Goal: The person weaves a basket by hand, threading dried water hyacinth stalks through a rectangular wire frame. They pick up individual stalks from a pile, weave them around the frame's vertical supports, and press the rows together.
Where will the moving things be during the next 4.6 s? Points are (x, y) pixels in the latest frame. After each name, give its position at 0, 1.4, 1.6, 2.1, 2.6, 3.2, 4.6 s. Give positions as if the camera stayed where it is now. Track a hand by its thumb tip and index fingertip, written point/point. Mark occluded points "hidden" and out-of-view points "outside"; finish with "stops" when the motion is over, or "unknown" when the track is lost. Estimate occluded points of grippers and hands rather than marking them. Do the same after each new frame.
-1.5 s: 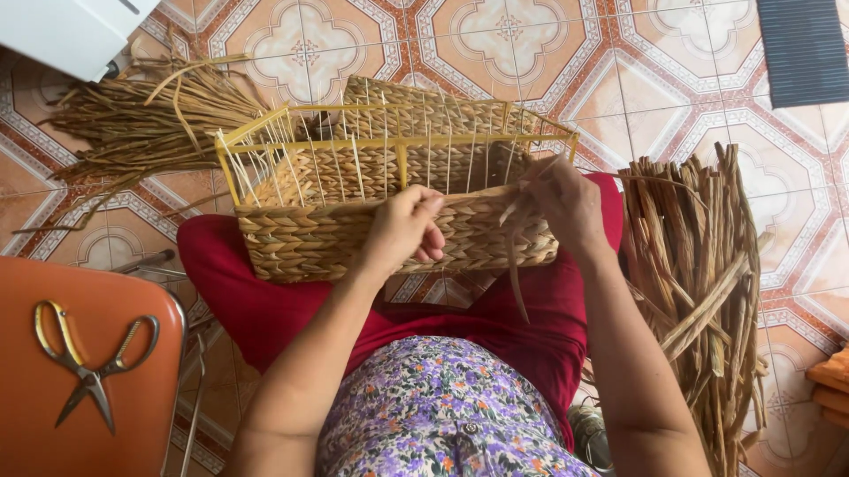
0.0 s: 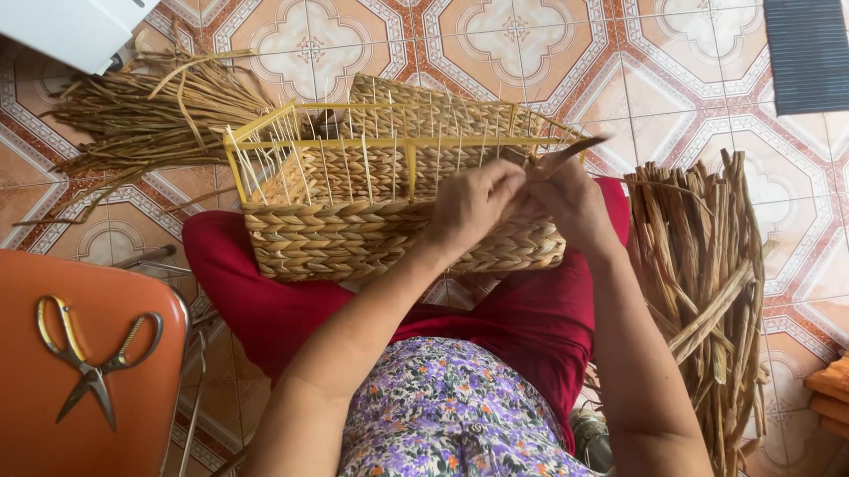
dried water hyacinth stalk: (564, 152) (478, 137) (531, 204) (472, 212) (382, 240) (468, 144) (425, 242)
left hand: (519, 181)/(518, 176) (480, 182)/(476, 138) (509, 180)/(509, 171) (444, 189)/(441, 199) (477, 230)/(465, 197) (491, 184)/(474, 178) (426, 207)/(422, 195)
right hand: (533, 181)/(539, 173) (514, 177)/(517, 170) (528, 172)/(536, 176) (504, 176)/(508, 171) (507, 181)/(496, 167) (497, 180)/(496, 170) (706, 313)/(710, 329)

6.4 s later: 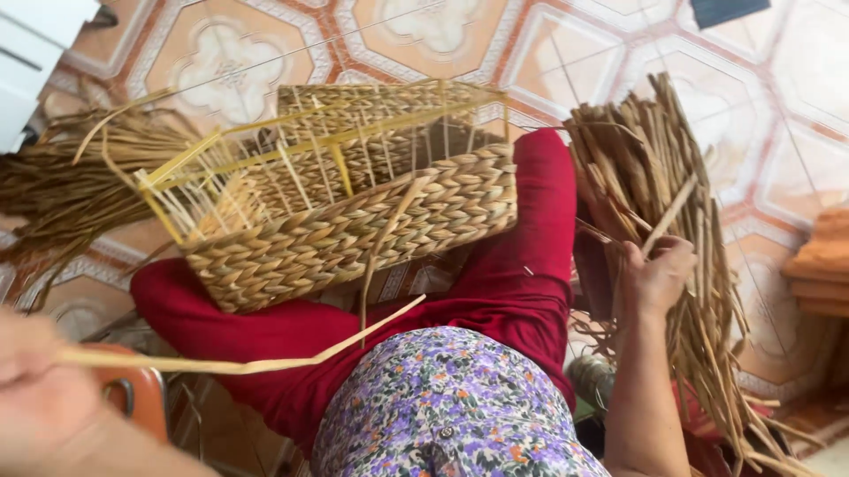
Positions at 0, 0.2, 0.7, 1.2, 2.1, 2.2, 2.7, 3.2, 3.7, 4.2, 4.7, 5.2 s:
wire-frame woven basket: (338, 205) (338, 205) (338, 205) (338, 205) (357, 195) (357, 193) (362, 191) stops
dried water hyacinth stalk: (245, 367) (336, 353) (413, 181) (386, 250) (81, 277) (209, 285) (230, 263) (229, 265) (197, 279) (169, 288) (162, 291) (213, 242)
dried water hyacinth stalk: (667, 219) (670, 211) (472, 231) (427, 258) (294, 279) (317, 282) (301, 267) (321, 267) (363, 119) (328, 140) (293, 161) (298, 158)
left hand: outside/(5, 334) (243, 215)/(263, 217) (430, 185)/(445, 174) (369, 180)/(392, 150) (400, 218)/(397, 200) (427, 196)/(422, 185) (431, 177)/(422, 173) (415, 210)/(414, 170) (346, 161)/(378, 170) (400, 186)/(393, 181) (392, 204)/(382, 196) (383, 178)/(381, 172)
right hand: (634, 242)/(668, 241) (636, 247)/(651, 244) (486, 321)/(483, 304) (455, 313)/(452, 298) (439, 159)/(444, 147) (446, 165)/(449, 160) (452, 200)/(455, 194) (434, 146)/(438, 144) (414, 175)/(412, 164) (415, 170)/(408, 155) (410, 166)/(414, 158) (413, 160)/(410, 150)

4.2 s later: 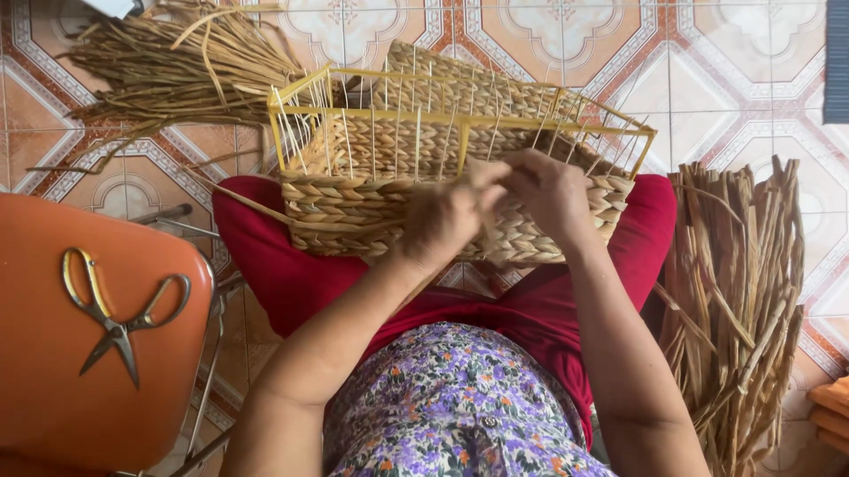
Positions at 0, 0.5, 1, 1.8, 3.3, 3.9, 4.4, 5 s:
dried water hyacinth stalk: (285, 219) (276, 218) (334, 186) (388, 110) (293, 195) (329, 194) hidden hidden
dried water hyacinth stalk: (441, 119) (401, 129) (403, 127) (399, 123) hidden hidden hidden hidden
left hand: (499, 186)/(493, 179) (480, 200)/(474, 189) (477, 172)/(477, 166) (498, 156)/(492, 159) (474, 186)/(458, 176) (454, 159)/(461, 161) (433, 162)/(437, 178) (379, 173)/(375, 151)
right hand: (511, 174)/(509, 157) (508, 169)/(514, 162) (517, 165)/(516, 153) (506, 167)/(507, 162) (476, 166)/(490, 159) (467, 169)/(467, 169) (510, 172)/(502, 155) (569, 188)/(565, 179)

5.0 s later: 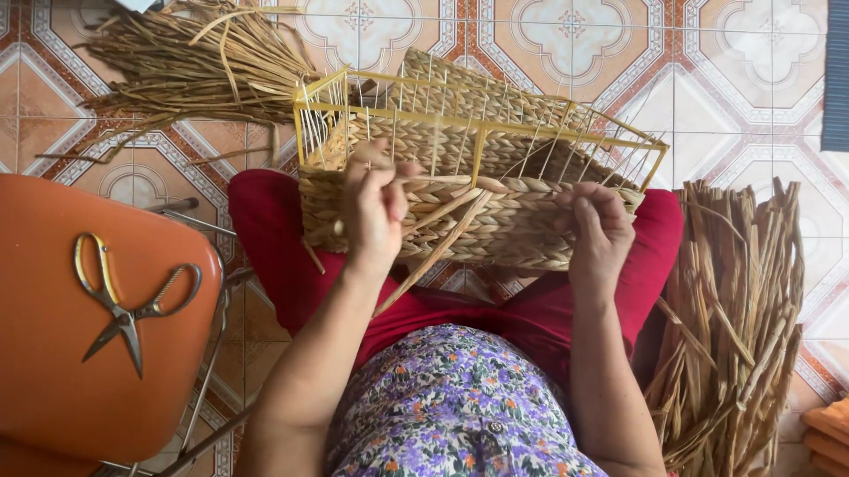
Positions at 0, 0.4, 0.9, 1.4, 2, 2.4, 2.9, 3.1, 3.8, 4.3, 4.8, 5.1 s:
wire-frame woven basket: (471, 179) (476, 176) (476, 174) (475, 174) (473, 178) (472, 178) (477, 180) (477, 175) (484, 177) (490, 174) (490, 188) (471, 188)
left hand: (396, 173)/(394, 151) (472, 219)/(455, 175) (436, 164)/(429, 151) (461, 156)/(468, 157) (436, 190)/(435, 151) (382, 190)/(371, 185) (401, 175)/(407, 171) (406, 154)/(414, 152) (458, 188)/(446, 192) (373, 171)/(366, 168) (337, 189)/(318, 166) (321, 221)/(312, 188)
right hand: (581, 198)/(577, 190) (528, 184)/(523, 172) (449, 187)/(454, 165) (474, 171)/(478, 167) (456, 172)/(449, 164) (460, 169)/(464, 166) (442, 190)/(440, 164) (440, 173)/(440, 165) (453, 175)/(455, 163) (478, 169)/(480, 151) (649, 202)/(657, 182) (643, 200)/(659, 178)

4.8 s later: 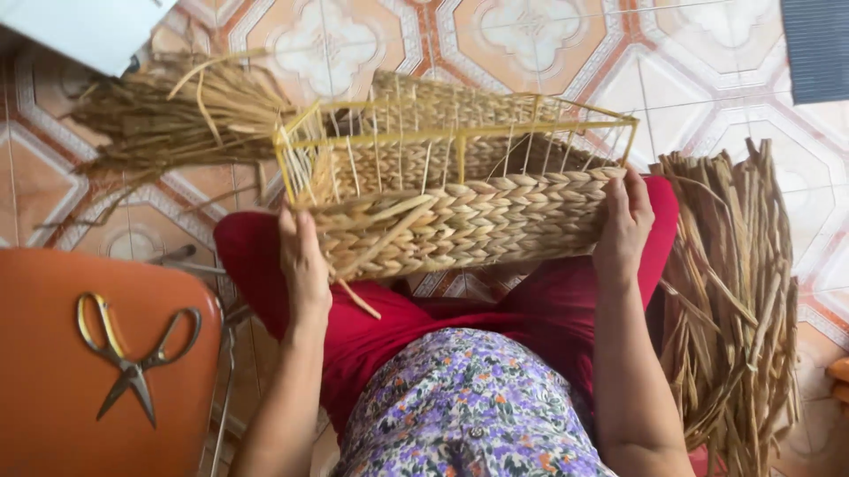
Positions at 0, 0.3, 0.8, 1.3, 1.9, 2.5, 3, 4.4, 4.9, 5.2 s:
wire-frame woven basket: (458, 189) (437, 192) (446, 184) (472, 183) (472, 183) (472, 183) (472, 183) (455, 178) (451, 179) (456, 174)
dried water hyacinth stalk: hidden hidden hidden (774, 237) (498, 281) (318, 283) hidden (279, 238) (265, 228) (285, 217)
left hand: (301, 216)/(281, 195) (288, 250)/(277, 218) (266, 241)/(266, 217) (226, 238)/(226, 221) (432, 213)/(461, 213) (200, 226)/(233, 214) outside (426, 241)/(401, 168) (365, 195)/(349, 190) (392, 185)/(390, 198)
right hand: (613, 179)/(619, 159) (607, 179)/(619, 154) (788, 268)/(801, 261) (773, 279)/(778, 276) (542, 260)/(559, 222) (768, 255)/(782, 252) (739, 275)/(754, 269) (432, 157)/(435, 156) (402, 190)/(402, 177) (412, 172)/(415, 166)

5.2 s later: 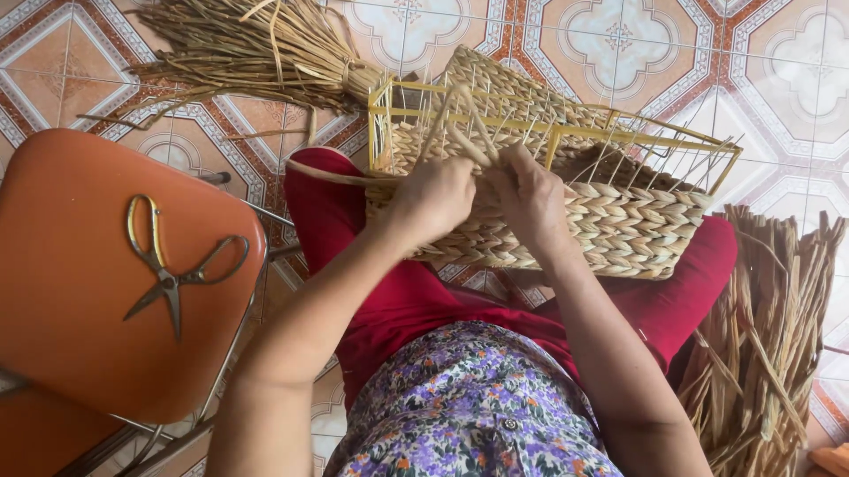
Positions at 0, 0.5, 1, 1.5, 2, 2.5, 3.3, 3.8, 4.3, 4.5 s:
dried water hyacinth stalk: (358, 180) (344, 267) (324, 193) (318, 210) (336, 192) (338, 193) (305, 204) (427, 218) (304, 253) (321, 185)
left hand: (470, 177)/(463, 189) (484, 187)/(489, 174) (460, 219)/(454, 180) (456, 176)/(445, 151) (485, 173)/(476, 174) (448, 176)/(436, 176) (448, 190)/(411, 182) (455, 189)/(451, 177) (430, 214)/(409, 179) (407, 190)/(410, 175)
right hand: (493, 169)/(499, 164) (488, 179)/(479, 165) (489, 168)/(494, 164) (463, 184)/(469, 166) (484, 171)/(484, 163) (474, 166)/(477, 162) (452, 170)/(459, 162) (457, 168)/(451, 162) (450, 164)/(457, 157) (459, 157)/(467, 150)

